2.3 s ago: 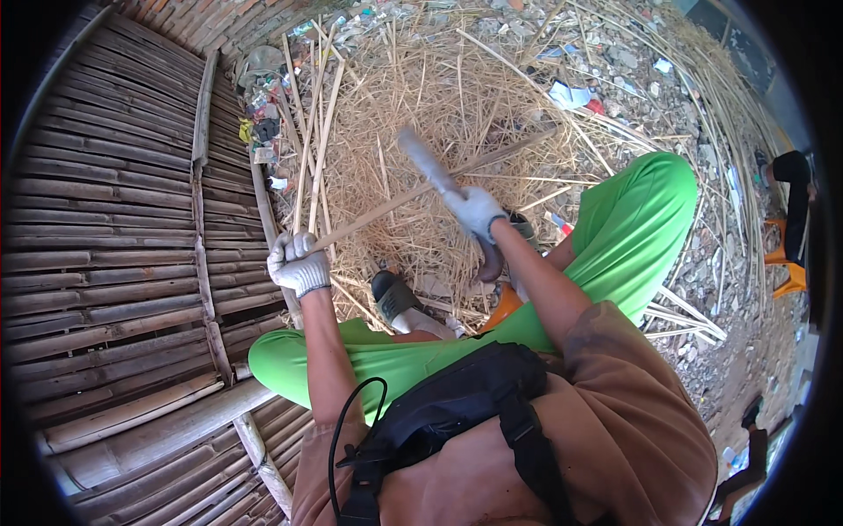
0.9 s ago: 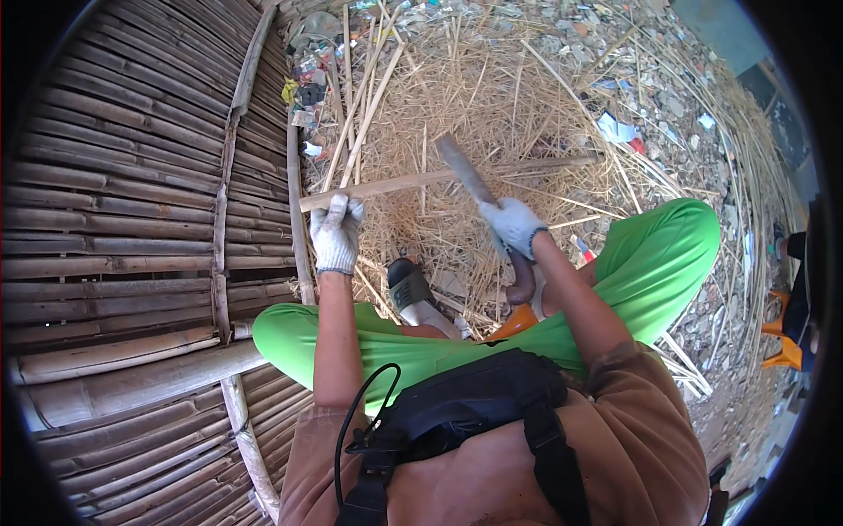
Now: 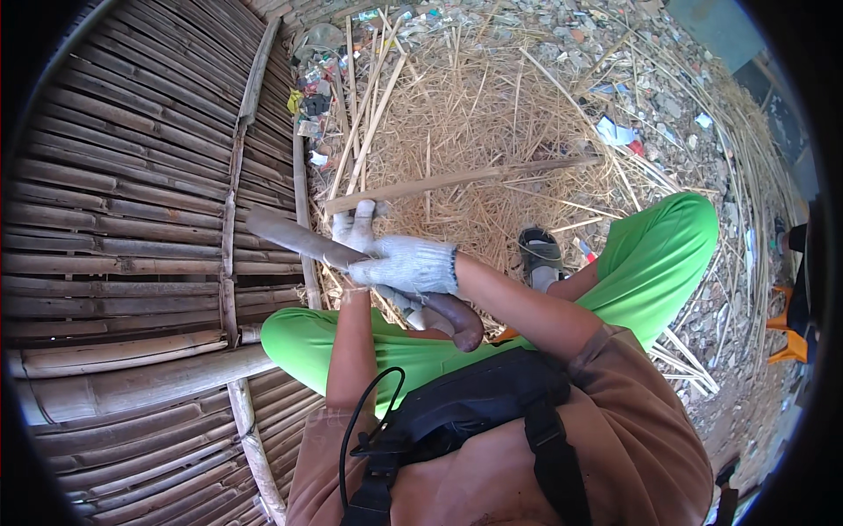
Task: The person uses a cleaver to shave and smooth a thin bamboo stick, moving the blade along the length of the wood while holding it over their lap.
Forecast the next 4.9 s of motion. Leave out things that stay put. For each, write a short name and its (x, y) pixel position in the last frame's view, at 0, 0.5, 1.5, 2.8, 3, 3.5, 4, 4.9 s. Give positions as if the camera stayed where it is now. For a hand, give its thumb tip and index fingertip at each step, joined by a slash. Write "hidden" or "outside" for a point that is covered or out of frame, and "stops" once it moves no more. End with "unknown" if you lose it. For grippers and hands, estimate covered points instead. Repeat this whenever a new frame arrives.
long flat bamboo stick: (474, 175) (433, 178) (427, 177) (355, 102) (371, 93) (385, 71) (380, 70) (402, 62)
steel cleaver with curved brown handle: (345, 258) (520, 190) (498, 200) (543, 156) (489, 148) (449, 129) (439, 135) (447, 139)
left hand: (368, 204)/(354, 194) (276, 210)/(292, 193) (312, 181)/(326, 182) (210, 26)/(222, 25) (277, 1)/(281, 2) outside outside outside
right hand: (355, 271)/(374, 281) (518, 206)/(518, 202) (492, 217)/(498, 219) (535, 168)/(533, 168) (494, 166)/(497, 162) (449, 151)/(456, 154) (447, 160)/(453, 161) (455, 164)/(462, 163)

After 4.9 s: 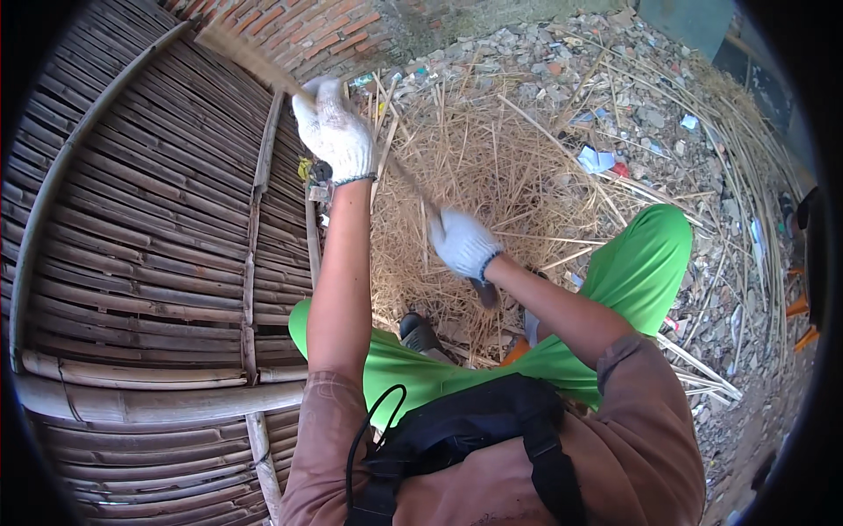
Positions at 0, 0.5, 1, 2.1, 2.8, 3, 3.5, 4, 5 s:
long flat bamboo stick: (369, 145) (369, 154) (343, 178) (327, 221) (340, 168) (320, 169) (303, 187) (327, 157) (384, 159)
steel cleaver with curved brown handle: (424, 200) (426, 205) (396, 225) (475, 271) (509, 249) (543, 224) (592, 203) (600, 198) (607, 202)
left hand: (332, 84)/(323, 85) (326, 91)/(316, 92) (282, 133)/(278, 136) (272, 210)/(275, 201) (356, 163)/(349, 157) (329, 163)/(324, 159) (313, 178)/(306, 173) (328, 151)/(326, 153) (356, 165)/(357, 165)
right hand: (431, 220)/(440, 219) (427, 234)/(431, 224) (398, 242)/(408, 244) (472, 284)/(478, 287) (516, 264)/(518, 266) (558, 232)/(560, 225) (590, 179)/(597, 179) (602, 172)/(611, 179) (615, 172)/(623, 178)

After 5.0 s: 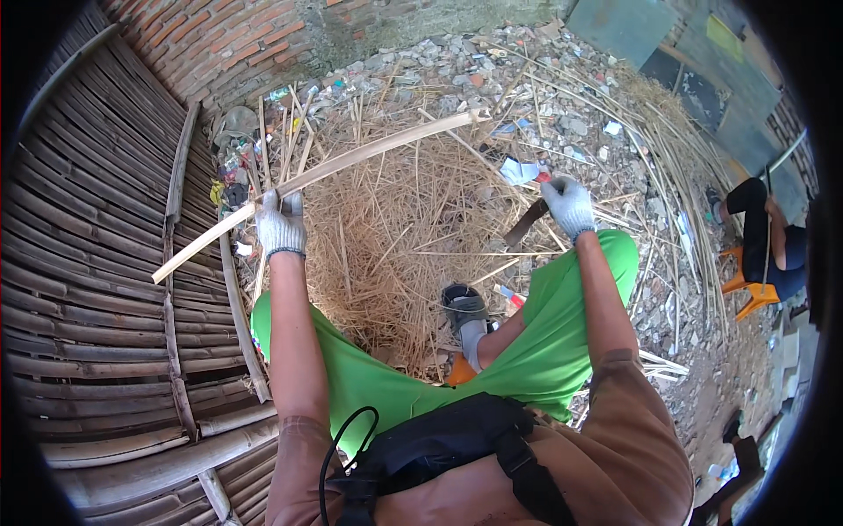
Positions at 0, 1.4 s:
long flat bamboo stick: (296, 183) (258, 190)

